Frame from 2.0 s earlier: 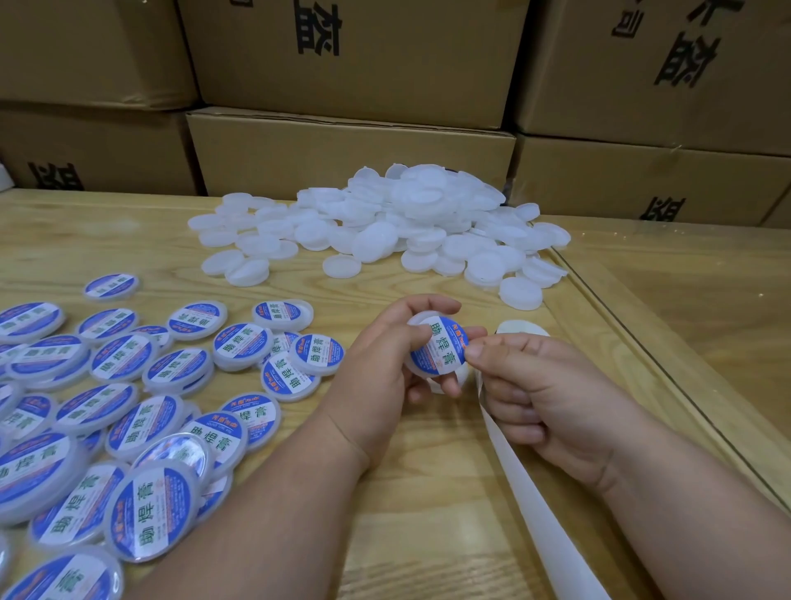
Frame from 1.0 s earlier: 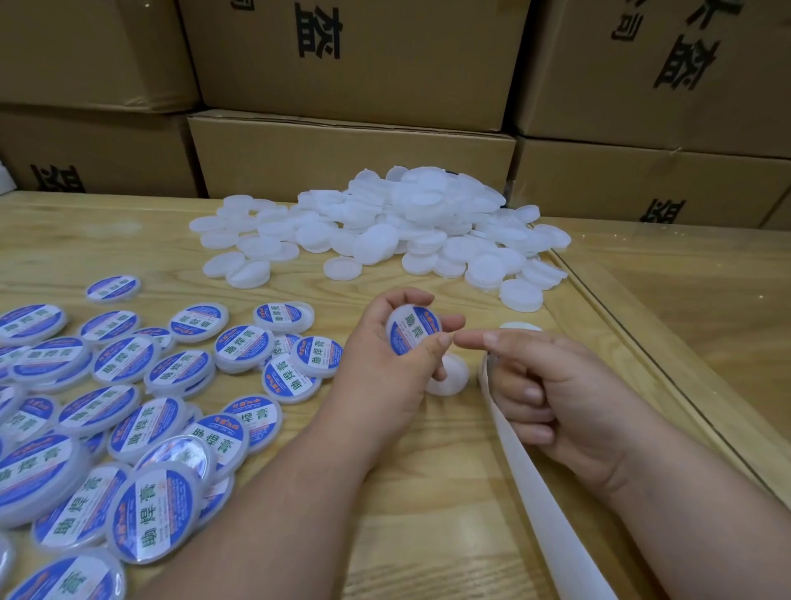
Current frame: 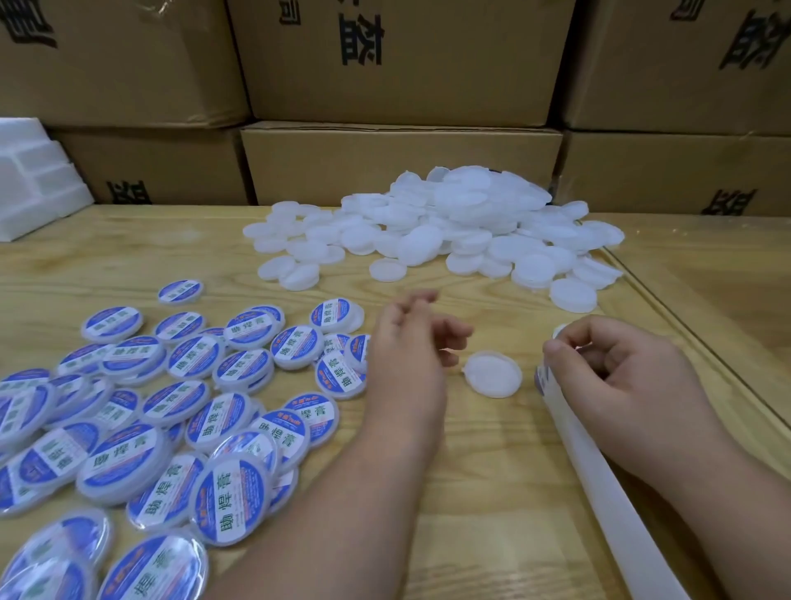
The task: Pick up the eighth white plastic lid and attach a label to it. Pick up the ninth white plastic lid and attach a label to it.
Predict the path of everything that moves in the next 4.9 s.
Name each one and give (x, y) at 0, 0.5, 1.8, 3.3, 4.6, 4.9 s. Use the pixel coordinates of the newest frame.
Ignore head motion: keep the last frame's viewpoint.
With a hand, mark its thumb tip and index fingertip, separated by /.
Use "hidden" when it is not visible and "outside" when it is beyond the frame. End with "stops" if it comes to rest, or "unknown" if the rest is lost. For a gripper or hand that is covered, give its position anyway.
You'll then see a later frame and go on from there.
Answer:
white plastic lid: (492, 374) (510, 376) (498, 358) (441, 332) (484, 344) (487, 345)
roll of labels with backing strip: (554, 365) (559, 358) (578, 341) (560, 349) (564, 355) (564, 355)
left hand: (423, 303)/(436, 293) (529, 376)/(513, 324) (531, 364)/(529, 339) (464, 344)/(475, 315) (473, 330)/(506, 312) (479, 337)/(508, 313)
right hand: (544, 346)/(548, 362) (554, 342)/(561, 371) (534, 383)/(534, 397) (561, 361)/(553, 361) (570, 325)/(518, 347) (566, 327)/(512, 350)

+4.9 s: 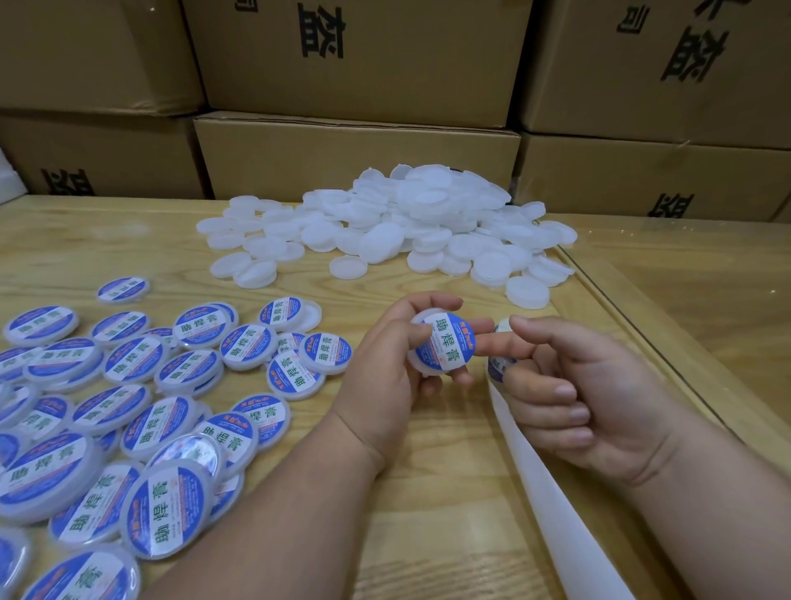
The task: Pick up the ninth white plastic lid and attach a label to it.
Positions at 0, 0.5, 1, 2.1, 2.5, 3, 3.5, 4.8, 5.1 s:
white plastic lid: (436, 341) (439, 343) (404, 322) (275, 363) stops
round blue label: (445, 340) (442, 343) (404, 321) hidden hidden hidden hidden hidden hidden
left hand: (429, 334)/(458, 310) (433, 345)/(467, 313) (442, 319)/(435, 290) (343, 289)/(367, 275) (360, 213)/(354, 190) (355, 228)/(315, 236) (438, 246)/(403, 237) (445, 296)/(428, 272) (502, 438)/(486, 384)
right hand: (510, 323)/(461, 346) (509, 326)/(460, 347) (546, 307)/(481, 305) (588, 321)/(569, 309) (559, 295)/(554, 316) (538, 307)/(543, 324) (541, 308)/(547, 330) (550, 304)/(554, 331) (512, 332)/(563, 392)

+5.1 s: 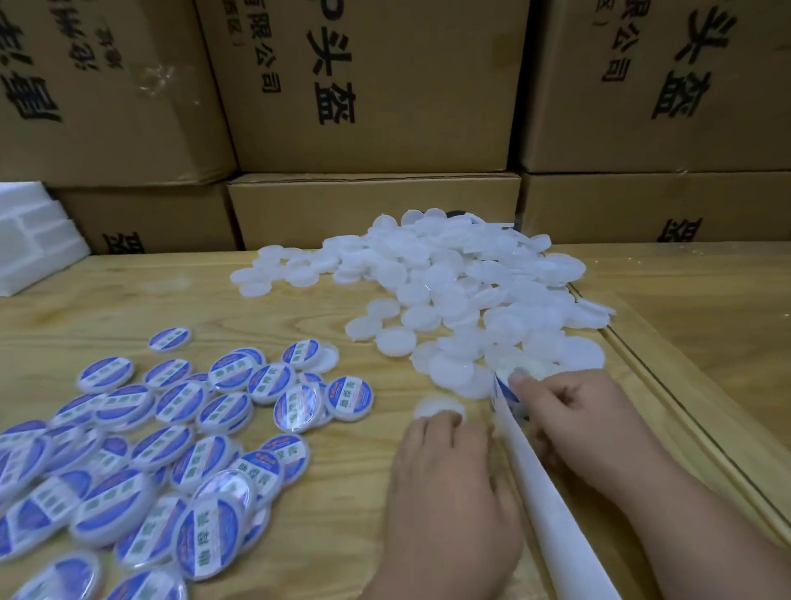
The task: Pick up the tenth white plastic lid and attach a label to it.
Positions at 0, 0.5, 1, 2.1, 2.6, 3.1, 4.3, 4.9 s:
white plastic lid: (439, 411) (454, 423) (447, 397) (430, 400) (455, 431) (446, 418) (436, 415) (439, 400)
roll of labels with backing strip: (519, 385) (505, 389) (476, 424) (539, 403) (536, 399) (539, 399) (526, 410) (526, 410)
round blue label: hidden hidden hidden hidden (502, 447) (489, 437) (473, 388) (468, 409)
round blue label: hidden hidden (418, 548) (525, 524) (505, 505) (512, 502) (529, 529) (529, 529)
left hand: (500, 474)/(487, 422) (472, 426)/(462, 424) (429, 380)/(459, 364) (461, 398)/(464, 392) (507, 448)/(501, 426) (475, 427)/(487, 408) (437, 381)/(457, 374) (422, 367)/(462, 368)
right hand: (506, 374)/(557, 429) (503, 463)/(523, 477) (418, 590)/outside (511, 466)/(565, 487) (505, 455)/(500, 466) (518, 457)/(526, 470) (494, 404)/(496, 407) (513, 434)/(484, 427)

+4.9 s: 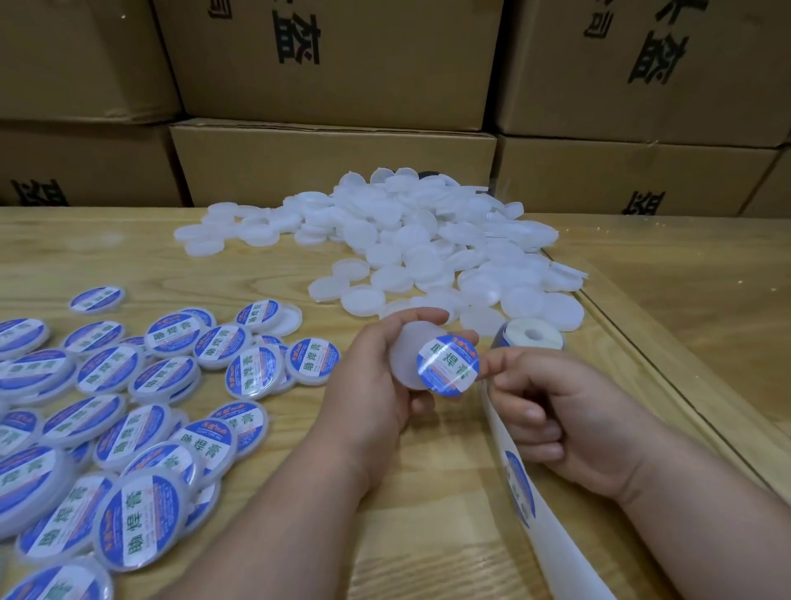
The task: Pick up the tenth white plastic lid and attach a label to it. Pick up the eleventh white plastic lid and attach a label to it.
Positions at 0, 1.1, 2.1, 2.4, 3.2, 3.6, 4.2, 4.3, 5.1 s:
white plastic lid: (417, 354) (439, 363) (388, 337) (385, 326) (285, 324) (242, 395) stops
white plastic lid: hidden hidden (435, 346) (435, 346) (435, 346) (435, 346) (439, 363) (439, 364) (432, 366)
roll of labels with backing strip: (529, 340) (529, 340) (529, 340) (523, 345) (518, 341) (495, 354) (509, 351) (511, 349) (521, 343)
round blue label: (447, 365) (441, 362) (388, 334) (386, 325) (287, 324) hidden hidden hidden hidden
round blue label: (519, 487) (519, 487) (519, 487) (530, 485) (530, 486) (524, 485) (513, 476) (504, 457) (496, 422)
left hand: (397, 320)/(442, 321) (441, 323)/(469, 323) (410, 297)/(419, 298) (353, 284)/(413, 296) (313, 299)/(339, 286) (392, 317)/(390, 290) (448, 378)/(446, 328) (448, 377)/(448, 333) (450, 370)/(454, 341)
right hand: (497, 390)/(465, 383) (489, 384)/(448, 382) (504, 365)/(480, 367) (483, 374)/(473, 386) (490, 371)/(477, 382) (489, 364)/(499, 386) (484, 419)/(527, 441) (472, 402)/(517, 433) (474, 362)/(514, 412)

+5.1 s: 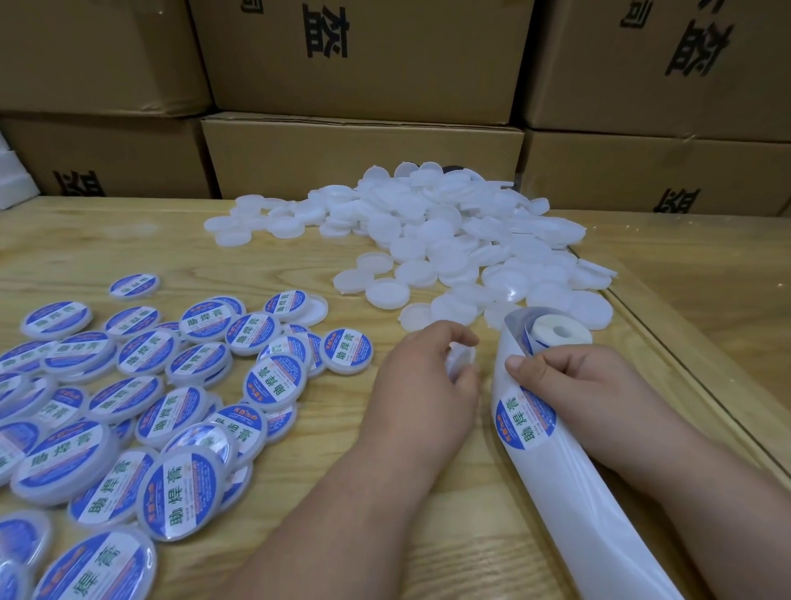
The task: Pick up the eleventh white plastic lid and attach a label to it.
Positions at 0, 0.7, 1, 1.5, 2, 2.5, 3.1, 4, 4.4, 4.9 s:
white plastic lid: (459, 360) (484, 373) (480, 371) (460, 361) (455, 356) (455, 355) (423, 348) (435, 351) (429, 356) (454, 350)
round blue label: (525, 417) (535, 401) (534, 402) (520, 398) (510, 397) (505, 402) (478, 349) (493, 353) (518, 324) (487, 360)
left hand: (476, 365)/(480, 336) (549, 399)/(538, 347) (538, 392)/(536, 349) (505, 376)/(528, 352) (502, 377)/(526, 346) (500, 380)/(526, 341) (464, 337)/(482, 298) (483, 338)/(490, 307) (406, 315)/(443, 321) (447, 314)/(476, 311)
right hand: (502, 357)/(540, 409) (521, 355)/(526, 393) (523, 366)/(536, 400) (529, 366)/(569, 399) (537, 332)/(548, 375) (558, 322)/(530, 358) (560, 335)/(558, 389) (515, 345)/(514, 352) (541, 331)/(551, 346) (544, 356)/(506, 369)

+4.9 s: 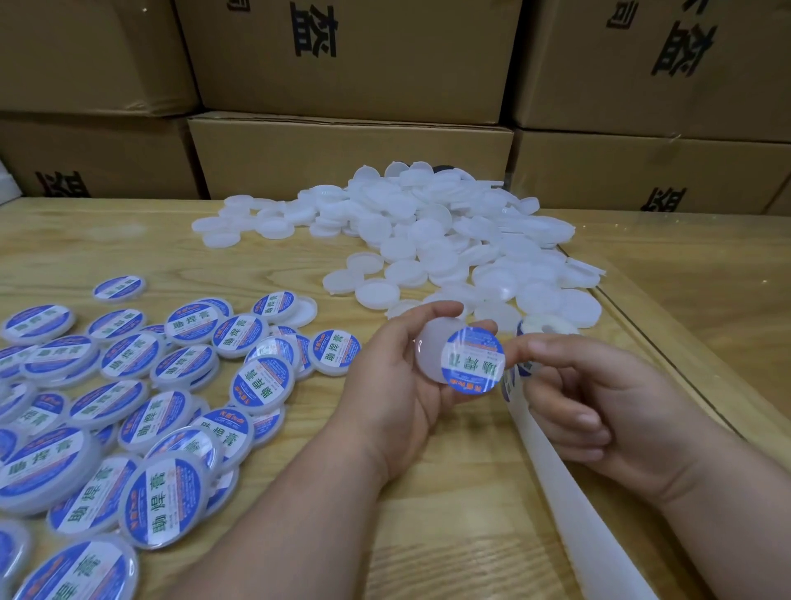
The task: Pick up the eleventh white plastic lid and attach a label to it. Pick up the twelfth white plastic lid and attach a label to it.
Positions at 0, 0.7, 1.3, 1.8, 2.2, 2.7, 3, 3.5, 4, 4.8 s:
white plastic lid: (442, 350) (446, 352) (448, 352) (438, 344) (421, 333) (404, 317) (391, 297) (307, 309) (318, 318) (318, 318)
white plastic lid: (430, 349) (430, 349) (430, 349) (430, 349) (430, 349) (430, 349) (430, 349) (430, 349) (437, 353) (450, 360)
roll of labels with backing strip: (541, 339) (541, 339) (541, 339) (541, 339) (541, 339) (541, 339) (541, 339) (541, 339) (519, 346) (535, 338)
round blue label: (472, 360) (451, 352) (451, 352) (441, 343) (424, 333) (409, 318) (396, 297) (320, 309) hidden hidden
left hand: (436, 314)/(465, 310) (448, 331)/(470, 311) (446, 342)/(469, 313) (443, 365)/(461, 305) (411, 283)/(433, 291) (452, 315)/(418, 286) (378, 278)/(414, 298) (373, 280)/(354, 278) (459, 362)/(464, 312) (470, 369)/(466, 312)
right hand: (530, 355)/(493, 368) (523, 349)/(469, 365) (523, 348)/(470, 362) (530, 352)/(467, 349) (565, 321)/(509, 310) (556, 321)/(527, 323) (557, 321)/(533, 325) (554, 321)/(529, 328) (541, 327)/(565, 370) (498, 366)/(511, 394)

